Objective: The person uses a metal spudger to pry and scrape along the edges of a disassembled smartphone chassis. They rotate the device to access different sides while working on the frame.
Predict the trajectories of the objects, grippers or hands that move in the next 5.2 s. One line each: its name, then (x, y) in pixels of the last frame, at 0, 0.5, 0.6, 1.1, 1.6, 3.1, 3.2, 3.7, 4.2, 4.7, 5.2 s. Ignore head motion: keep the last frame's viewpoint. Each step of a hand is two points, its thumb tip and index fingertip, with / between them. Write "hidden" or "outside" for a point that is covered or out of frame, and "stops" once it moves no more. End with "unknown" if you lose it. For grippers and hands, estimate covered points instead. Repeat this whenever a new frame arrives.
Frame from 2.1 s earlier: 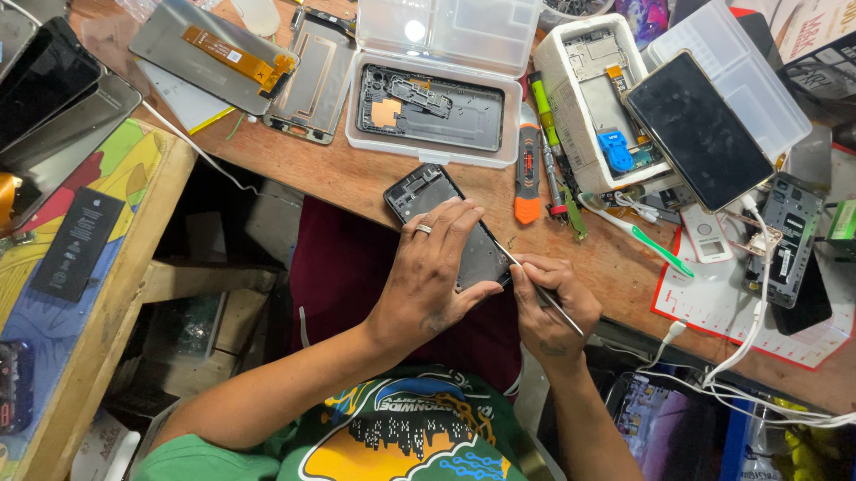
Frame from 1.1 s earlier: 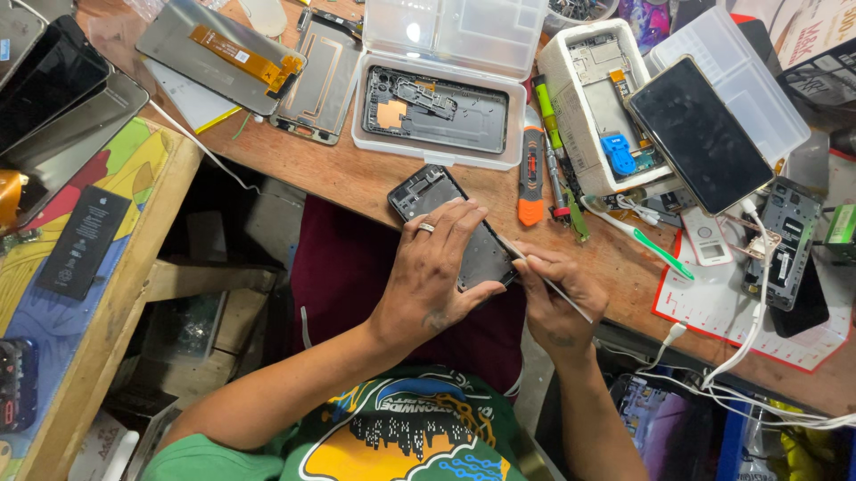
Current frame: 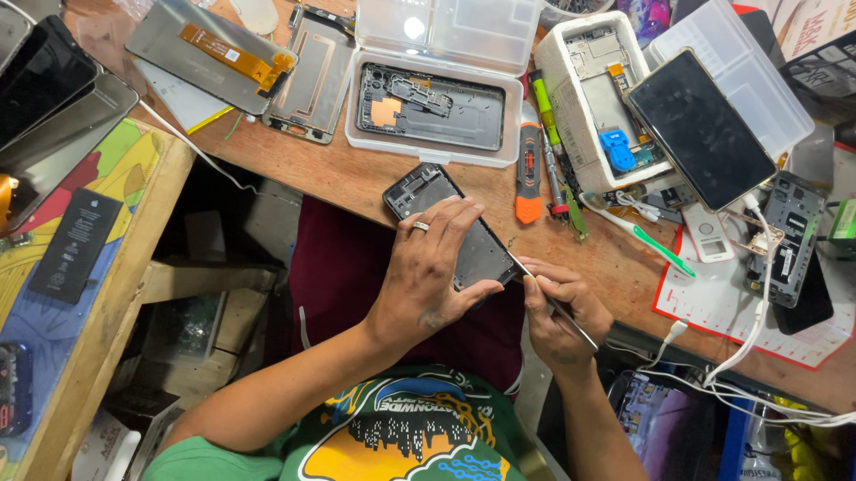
thin metal spudger tool: (552, 302) (528, 282) (523, 274) (544, 294) (536, 275) (556, 291) (553, 288) (544, 285) stops
left hand: (498, 290)/(476, 207) (495, 287)/(478, 208) (492, 289)/(479, 208) (496, 288)/(476, 204) (495, 290)/(477, 204) (480, 223)/(485, 219) (473, 221)/(480, 225) (484, 215)/(480, 210) (488, 211)/(482, 206) (472, 226)/(483, 225) (486, 215)/(486, 207)
right hand: (527, 278)/(540, 284) (504, 260)/(518, 268) (498, 252)/(512, 259) (520, 272)/(535, 279) (508, 255)/(523, 259) (532, 276)/(543, 275) (528, 273)/(539, 271) (520, 269)/(532, 268) stops

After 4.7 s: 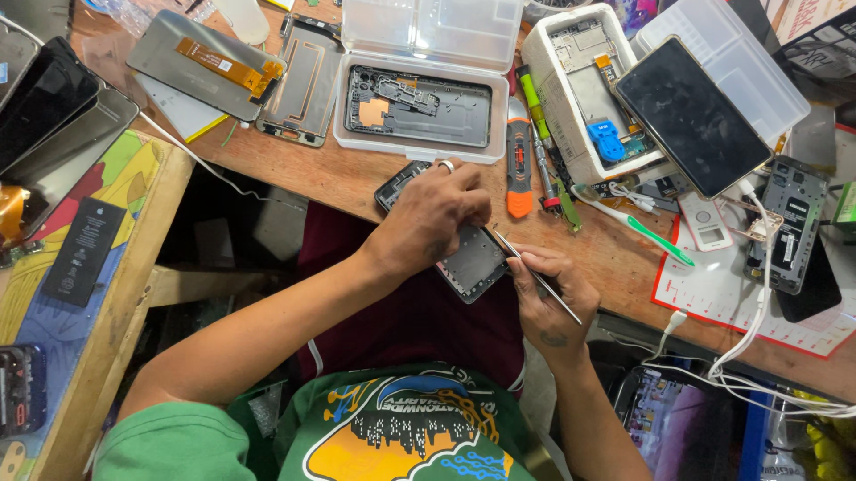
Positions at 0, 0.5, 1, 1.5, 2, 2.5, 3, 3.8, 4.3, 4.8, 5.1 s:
thin metal spudger tool: (538, 277) (538, 277) (543, 277) (557, 284) (555, 283) (553, 282) (558, 281) (555, 279) (558, 278) (557, 278) (564, 283)
left hand: (462, 221)/(472, 220) (477, 210)/(475, 202) (448, 261)/(421, 263) (493, 256)/(495, 240) (470, 230)/(478, 222) (500, 229)/(484, 217) (495, 240)/(485, 218) (485, 234)/(481, 228) (487, 212)/(483, 211) (479, 186)/(471, 190) (508, 236)/(505, 224)
right hand: (514, 261)/(524, 260) (513, 260)/(525, 259) (518, 260)/(532, 257) (533, 266)/(541, 261) (529, 267)/(538, 262) (529, 265)/(537, 260) (535, 262)/(543, 259) (532, 263)/(541, 256) (533, 262)/(542, 257) (534, 263)/(542, 256) (543, 270)/(552, 263)

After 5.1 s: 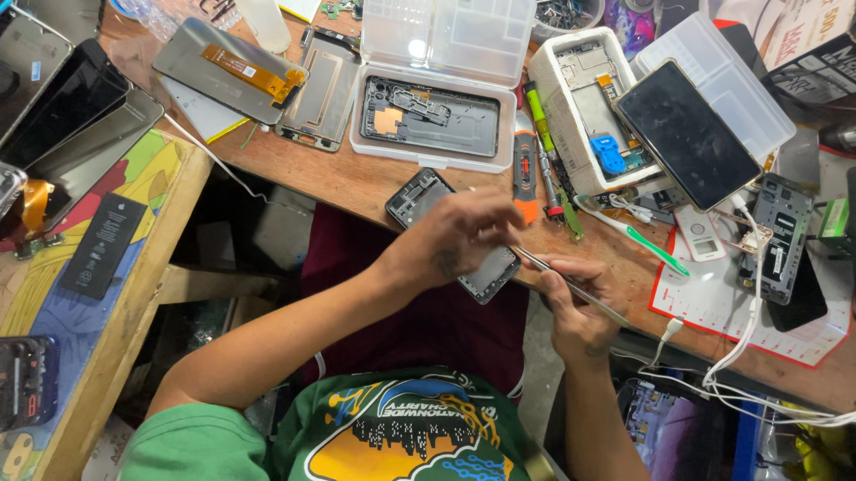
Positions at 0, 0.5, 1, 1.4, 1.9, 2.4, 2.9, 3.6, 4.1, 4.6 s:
thin metal spudger tool: (570, 287) (625, 291) (585, 284) (581, 283) (583, 283) (581, 278) (575, 280) (571, 278) (570, 275) (543, 280)
left hand: (519, 239)/(516, 228) (481, 174)/(456, 184) outside outside outside (487, 234)/(489, 219) (509, 241)/(488, 221) (503, 237)/(478, 217) (489, 211)/(477, 204) (486, 253)/(478, 213)
right hand: (550, 275)/(558, 267) (610, 279)/(608, 279) (565, 270)/(571, 269) (560, 273)/(568, 269) (562, 270)/(568, 261) (563, 268)/(559, 252) (554, 268)/(552, 252) (549, 265)/(547, 249) (546, 262)/(545, 246) (520, 264)/(526, 253)

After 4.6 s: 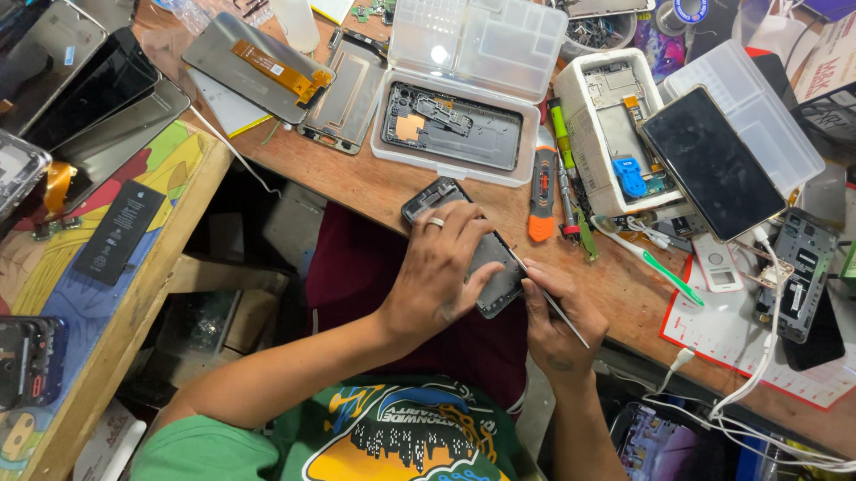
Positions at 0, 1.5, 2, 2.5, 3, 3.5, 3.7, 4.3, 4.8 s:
thin metal spudger tool: (548, 298) (558, 299) (566, 276) (566, 279) (567, 278) (567, 275) (561, 264) (578, 270) (580, 276)
left hand: (493, 267)/(488, 226) (494, 274)/(483, 225) (492, 273)/(482, 228) (492, 273)/(482, 228) (492, 273)/(482, 227) (493, 272)/(483, 226) (492, 274)/(483, 227) (502, 276)/(491, 225) (512, 239)/(487, 221)
right hand: (526, 280)/(533, 269) (535, 283)/(535, 273) (538, 263)/(538, 256) (537, 267)/(537, 260) (537, 267)/(537, 260) (539, 263)/(540, 258) (535, 255)/(537, 248) (556, 257)/(555, 251) (558, 263)/(555, 258)

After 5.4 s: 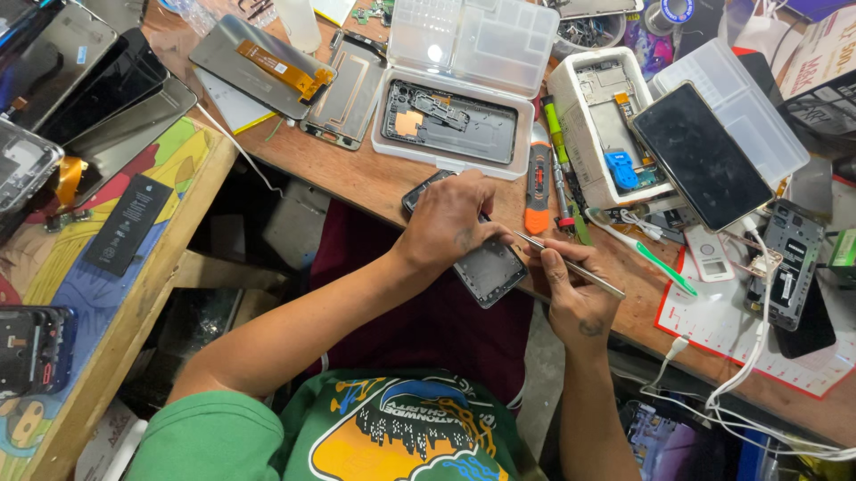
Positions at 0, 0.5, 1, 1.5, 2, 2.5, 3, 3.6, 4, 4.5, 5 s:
thin metal spudger tool: (570, 263) (575, 264) (535, 267) (530, 245) (520, 239) (521, 243) (572, 295) (546, 269) (537, 246) (506, 221) (522, 251)
left hand: (513, 238)/(483, 213) (500, 208)/(487, 208) (479, 244)/(471, 236) (481, 244)/(468, 241) (479, 243)/(469, 240) (476, 243)/(467, 240) (477, 242)/(467, 241) (476, 242)/(467, 238) (475, 245)/(467, 240) (473, 242)/(465, 239) (474, 251)/(463, 249)
right hand: (548, 252)/(547, 245) (561, 255)/(554, 231) (503, 242)/(515, 241) (495, 222)/(518, 230) (490, 218)/(508, 223) (491, 218)/(507, 225) (550, 270)/(554, 262) (524, 243)/(532, 231) (504, 234)/(523, 228) (480, 198)/(498, 207) (494, 233)/(510, 237)

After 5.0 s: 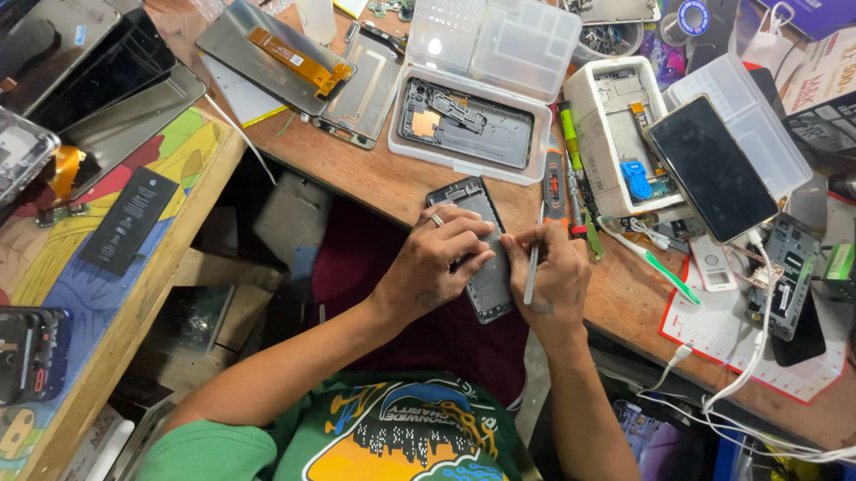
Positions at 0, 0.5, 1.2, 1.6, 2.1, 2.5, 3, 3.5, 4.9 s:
thin metal spudger tool: (534, 257) (532, 252) (538, 248) (532, 247) (546, 249) (520, 237) (530, 247) (528, 235) (538, 298)
left hand: (487, 256)/(477, 254) (487, 253)/(476, 249) (489, 255)/(480, 250) (487, 253)/(476, 251) (486, 253)/(475, 250) (485, 253)/(474, 251) (486, 254)/(476, 250) (487, 253)/(478, 249) (488, 244)/(484, 235)
right hand: (505, 237)/(522, 242) (502, 225)/(525, 236) (513, 208)/(529, 224) (505, 228)/(525, 228) (523, 214)/(538, 217) (499, 211)/(520, 220) (503, 225)/(525, 230) (500, 193)/(529, 211) (522, 273)/(535, 282)

